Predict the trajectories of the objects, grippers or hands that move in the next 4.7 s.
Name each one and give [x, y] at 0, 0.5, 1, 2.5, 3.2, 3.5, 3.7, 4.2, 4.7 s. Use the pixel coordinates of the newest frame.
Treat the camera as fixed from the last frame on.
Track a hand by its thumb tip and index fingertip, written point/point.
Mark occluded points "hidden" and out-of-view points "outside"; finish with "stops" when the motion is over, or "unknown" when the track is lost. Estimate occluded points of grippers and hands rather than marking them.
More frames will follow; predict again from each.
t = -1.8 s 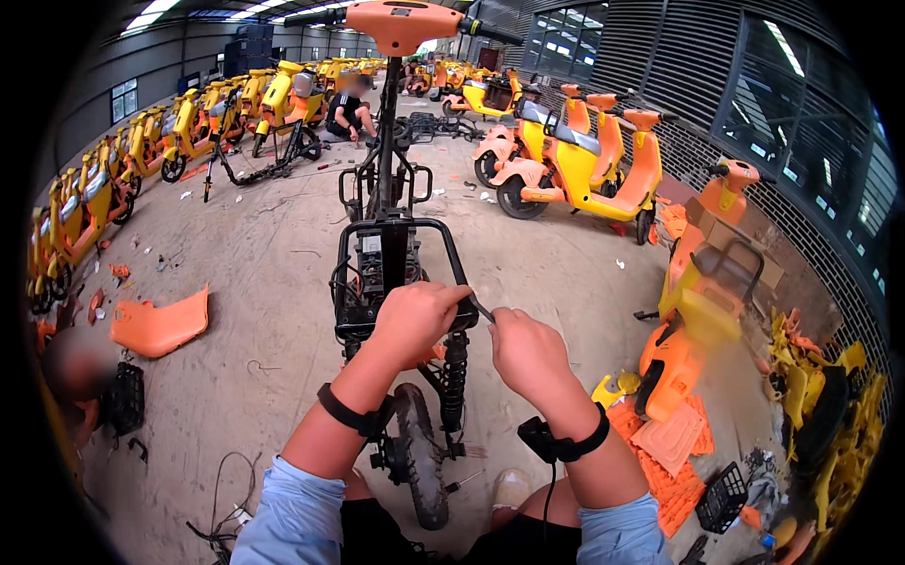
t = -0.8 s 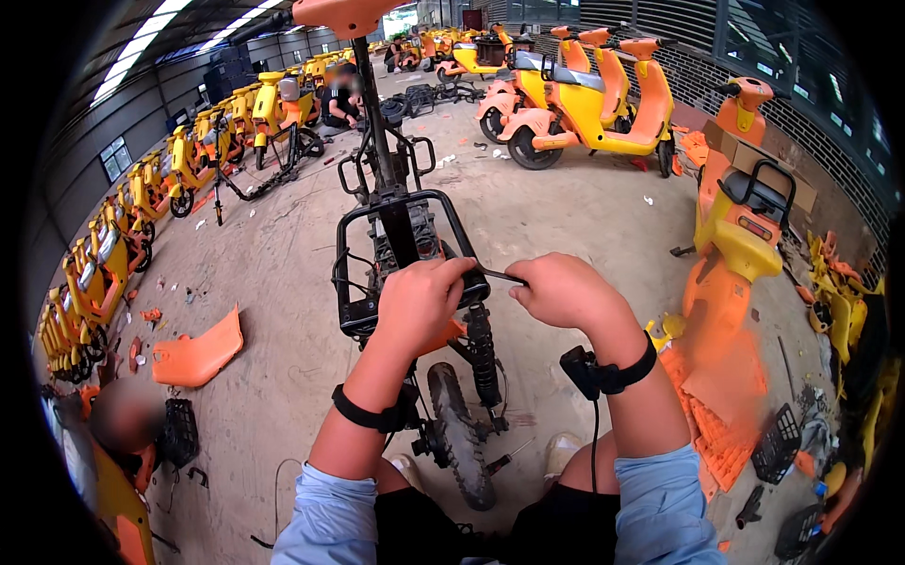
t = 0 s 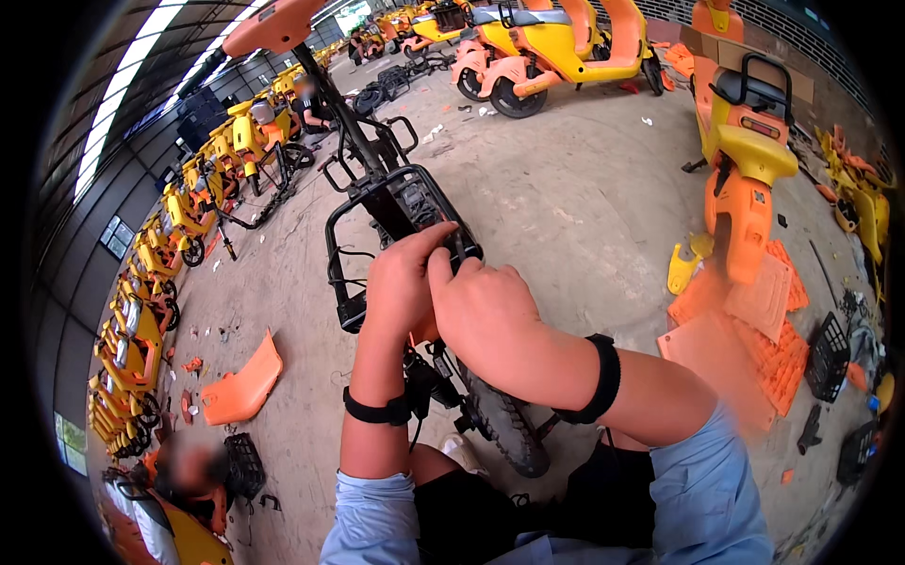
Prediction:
thin dark metal wrench: [455, 249] [478, 234] [470, 222] [472, 231] [482, 221] [485, 225] [488, 238] [473, 234] [481, 222]
right hand: [456, 301]/[454, 258] [511, 237]/[482, 223] [511, 211]/[478, 215] [496, 254]/[495, 243] [496, 217]/[479, 214] [504, 239]/[487, 221] [506, 270]/[501, 238] [491, 246]/[486, 234] [516, 217]/[479, 219]

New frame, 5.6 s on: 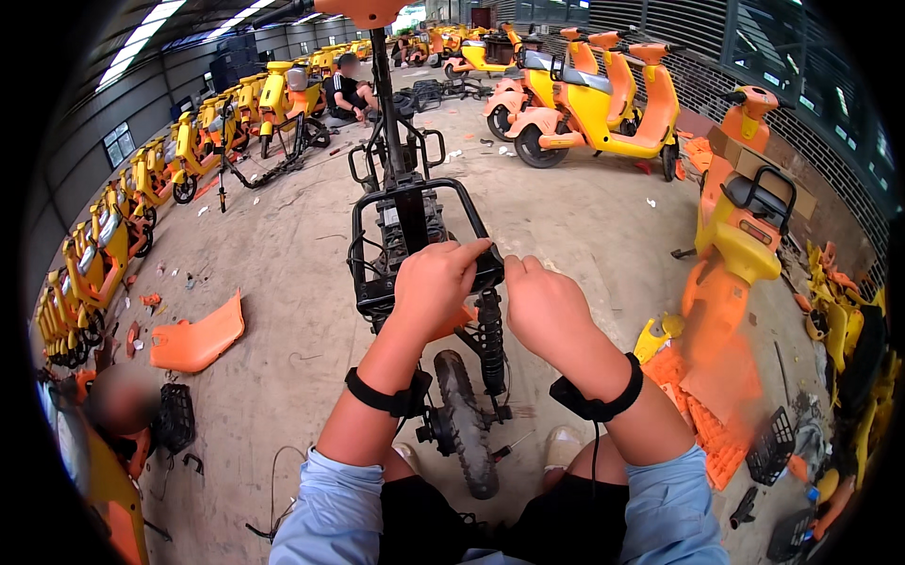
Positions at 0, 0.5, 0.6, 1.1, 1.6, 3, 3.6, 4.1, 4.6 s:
right hand: [518, 292]/[517, 273] [542, 259]/[516, 247] [541, 254]/[514, 246] [541, 247]/[516, 237] [516, 266]/[515, 254] [491, 294]/[499, 277] [501, 293]/[504, 279] [508, 283]/[511, 272] [539, 255]/[515, 245]

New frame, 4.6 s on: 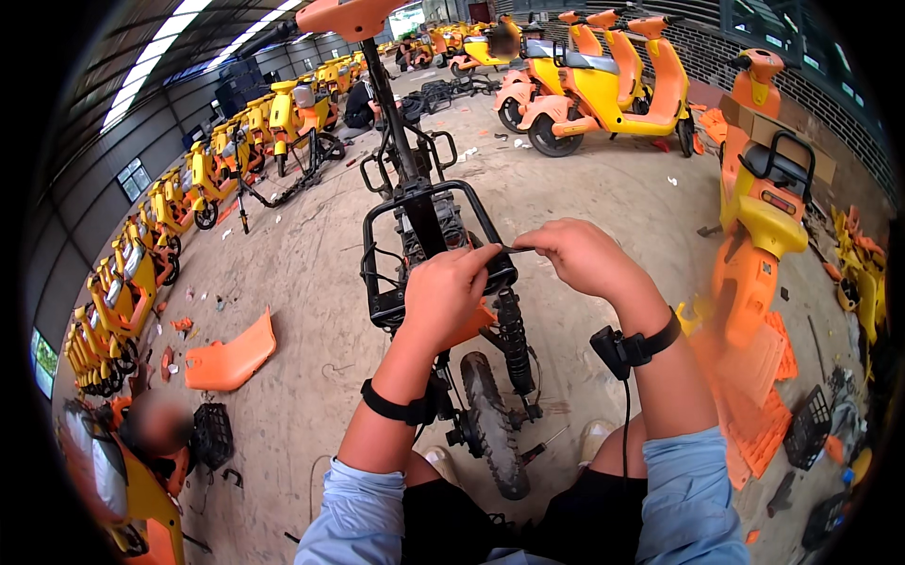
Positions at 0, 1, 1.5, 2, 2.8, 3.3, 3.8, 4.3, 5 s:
thin dark metal wrench: [518, 250] [505, 264] [505, 255] [516, 251] [517, 260] [517, 265] [522, 257] [498, 255] [515, 260]
right hand: [547, 250]/[521, 243] [514, 303]/[525, 280] [527, 273]/[525, 266] [540, 255]/[518, 245] [502, 303]/[508, 284] [530, 276]/[520, 264] [545, 264]/[530, 257] [517, 283]/[518, 272] [538, 275]/[523, 265]

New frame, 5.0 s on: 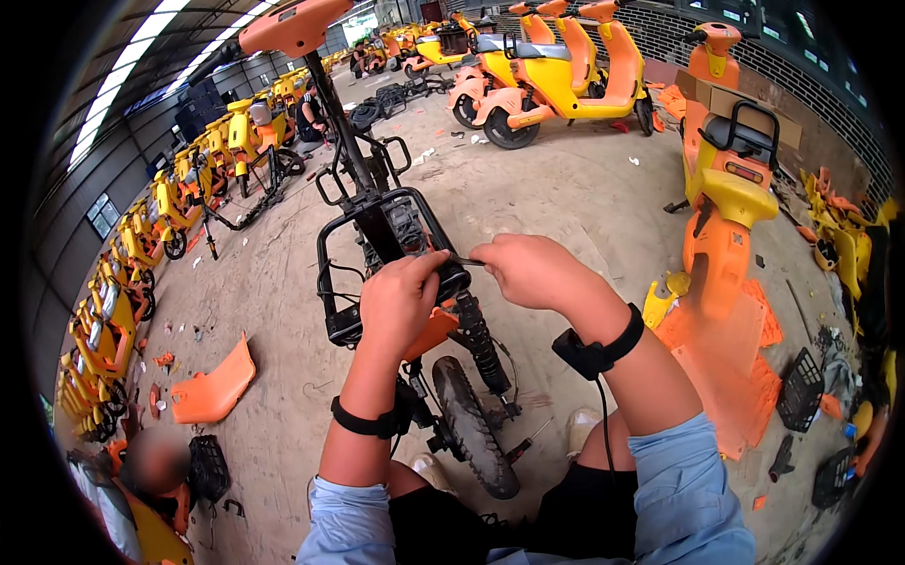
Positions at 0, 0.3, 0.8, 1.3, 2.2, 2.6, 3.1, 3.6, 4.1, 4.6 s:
right hand: [496, 274]/[480, 265] [470, 308]/[474, 290] [510, 249]/[477, 245] [503, 286]/[486, 271] [510, 250]/[474, 247] [510, 256]/[472, 252] [501, 252]/[483, 243] [484, 289]/[491, 283] [462, 306]/[467, 295] [459, 305]/[470, 294]

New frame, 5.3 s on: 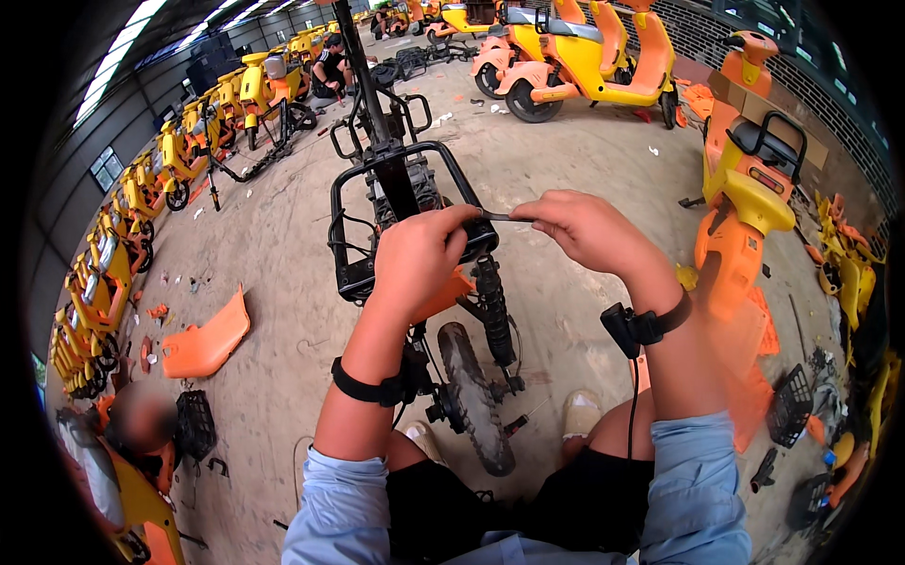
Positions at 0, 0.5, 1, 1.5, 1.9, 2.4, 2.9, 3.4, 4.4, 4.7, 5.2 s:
right hand: [541, 228]/[517, 216] [534, 230]/[522, 218] [514, 250]/[523, 245] [535, 227]/[521, 213] [525, 258]/[531, 253] [519, 250]/[523, 243] [532, 219]/[518, 211] [519, 248]/[529, 247] [532, 219]/[527, 217] [524, 260]/[529, 253] [518, 244]/[526, 241]

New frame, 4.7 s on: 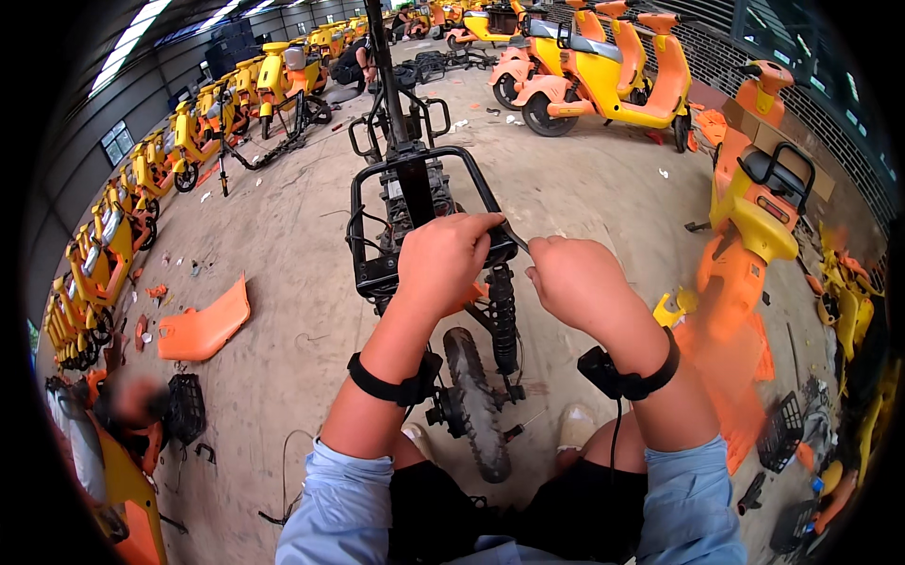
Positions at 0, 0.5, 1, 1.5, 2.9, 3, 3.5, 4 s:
thin dark metal wrench: [519, 242] [520, 239] [516, 227] hidden [508, 221] [518, 222] [524, 230] [515, 237]
right hand: [541, 270]/[545, 263] [537, 254]/[544, 252] [545, 241]/[542, 237] [508, 294]/[505, 290] [529, 255]/[533, 249] [540, 248]/[540, 243] [549, 242]/[535, 232] [544, 268]/[540, 257]

